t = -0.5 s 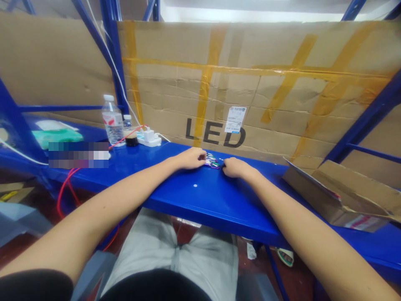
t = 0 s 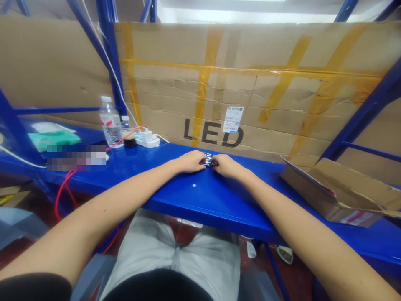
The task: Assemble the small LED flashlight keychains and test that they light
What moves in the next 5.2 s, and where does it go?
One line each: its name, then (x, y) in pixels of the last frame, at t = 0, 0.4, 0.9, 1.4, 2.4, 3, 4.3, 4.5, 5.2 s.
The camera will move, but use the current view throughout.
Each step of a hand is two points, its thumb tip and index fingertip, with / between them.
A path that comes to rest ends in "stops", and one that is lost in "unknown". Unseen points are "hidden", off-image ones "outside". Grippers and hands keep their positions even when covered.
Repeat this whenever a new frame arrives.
purple pen-shaped barrel: (207, 165) (209, 166) (209, 161) (208, 156) (207, 161) hidden hidden (206, 160) (208, 155)
left hand: (204, 167)/(203, 166) (205, 167)/(203, 166) (207, 165)/(206, 166) (207, 157)/(208, 160) (203, 166)/(205, 164) (203, 166)/(205, 169) (200, 160)/(199, 162) (206, 162)/(206, 161) (209, 157)/(206, 155)
right hand: (216, 167)/(212, 166) (216, 167)/(214, 168) (215, 160)/(213, 159) (215, 157)/(212, 161) (217, 164)/(217, 168) (217, 167)/(216, 172) (219, 169)/(217, 170) (216, 164)/(214, 167) (213, 157)/(211, 156)

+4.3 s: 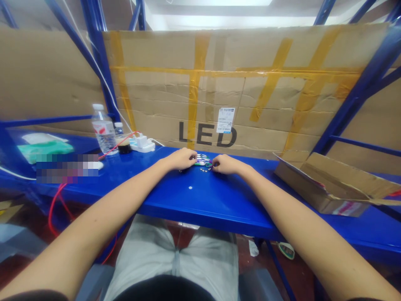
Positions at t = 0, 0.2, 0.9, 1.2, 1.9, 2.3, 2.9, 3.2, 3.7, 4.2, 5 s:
purple cap with clip: hidden hidden hidden hidden hidden hidden hidden hidden (212, 162) (214, 175) (215, 175)
left hand: (196, 162)/(194, 164) (202, 164)/(201, 163) (204, 158)/(201, 157) (205, 156)/(202, 156) (205, 156)/(203, 155) (204, 155)/(205, 155) (204, 156)/(206, 156) (205, 157)/(204, 157) (202, 155)/(198, 154) (207, 161)/(211, 161) (192, 157)/(190, 159)
right hand: (215, 169)/(214, 171) (211, 165)/(210, 168) (208, 158)/(206, 157) (206, 161)/(205, 163) (207, 160)/(205, 164) (207, 161)/(201, 162) (209, 162)/(203, 163) (207, 164)/(204, 164) (211, 164)/(215, 167) (217, 176)/(218, 175) (218, 169)/(216, 170)

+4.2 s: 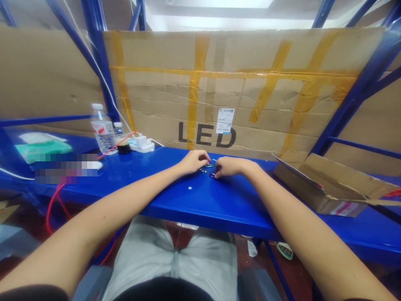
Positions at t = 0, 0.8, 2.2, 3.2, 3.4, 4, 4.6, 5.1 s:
green pen-shaped barrel: (200, 165) (200, 165) (204, 165) (206, 157) (206, 158) (206, 161) (204, 163) (207, 162)
left hand: (206, 162)/(210, 162) (191, 157)/(190, 159) (196, 165)/(194, 166) (205, 158)/(206, 157) (204, 157)/(203, 162) (199, 165)/(202, 165) (194, 164)/(195, 166) (190, 163)/(194, 165)
right hand: (216, 177)/(218, 176) (217, 170)/(215, 170) (215, 162)/(210, 163) (205, 159)/(210, 158) (205, 160)/(210, 157) (209, 161)/(212, 159) stops

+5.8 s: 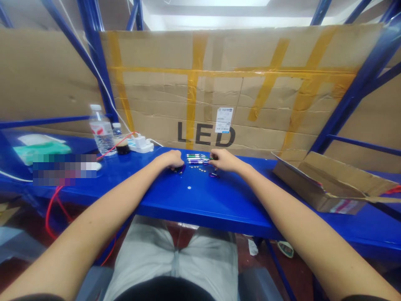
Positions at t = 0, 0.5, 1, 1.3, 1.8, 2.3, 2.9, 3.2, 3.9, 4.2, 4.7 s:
green pen-shaped barrel: (208, 161) (203, 158) (204, 155) (203, 154) (204, 155) (203, 153) (201, 154) (201, 155) (202, 154) (203, 154) (199, 155)
left hand: (181, 166)/(179, 167) (194, 155)/(196, 156) (203, 156)/(201, 154) (202, 155)/(201, 153) (204, 157)/(204, 155) (204, 159)/(200, 150) (207, 161)/(202, 157) (206, 163)/(201, 158) (208, 161)/(201, 158) (209, 159)/(204, 158) (205, 159)/(207, 157)
right hand: (209, 162)/(213, 160) (203, 162)/(206, 162) (205, 158)/(203, 156) (206, 157)/(200, 157) (208, 155)/(203, 157) (207, 158)/(204, 153) (209, 159)/(203, 156) (206, 159)/(203, 156) (208, 159)/(204, 155) (208, 159)/(204, 154) (216, 153)/(212, 147)

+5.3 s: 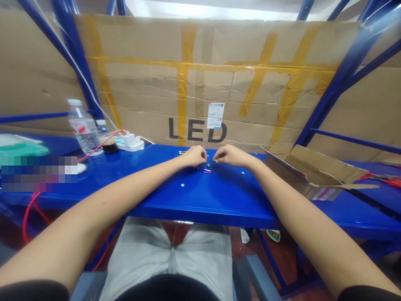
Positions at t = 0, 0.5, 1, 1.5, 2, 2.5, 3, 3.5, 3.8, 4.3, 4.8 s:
purple pen-shaped barrel: hidden (197, 159) (197, 159) (197, 159) (197, 159) (197, 159) (198, 157) (205, 150) (208, 153) (207, 154) (201, 155)
green cap with clip: (215, 159) (212, 168) stops
left hand: (203, 163)/(205, 164) (195, 157)/(199, 157) (186, 164)/(191, 162) (191, 163)/(199, 166) (191, 164)/(201, 167) (189, 157)/(193, 160) (196, 158)/(195, 157) (206, 151)/(208, 151) (208, 153)/(208, 155) (207, 155)/(207, 158) (202, 154)/(205, 154)
right hand: (218, 162)/(214, 162) (216, 172)/(215, 170) (216, 172)/(214, 170) (216, 173)/(213, 170) (215, 172)/(214, 171) (216, 171)/(213, 170) (211, 157)/(208, 155) (206, 154)/(211, 157) (207, 157)/(212, 157) stops

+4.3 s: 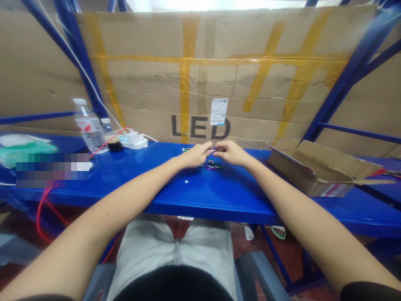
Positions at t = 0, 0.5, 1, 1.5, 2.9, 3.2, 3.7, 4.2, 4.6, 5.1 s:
left hand: (211, 151)/(210, 154) (205, 151)/(208, 151) (199, 159)/(202, 163) (197, 159)/(201, 162) (193, 156)/(198, 158) (193, 154)/(195, 154) (188, 158)/(185, 157) (204, 158)/(210, 160) (209, 162)/(211, 167) (199, 159)/(208, 165)

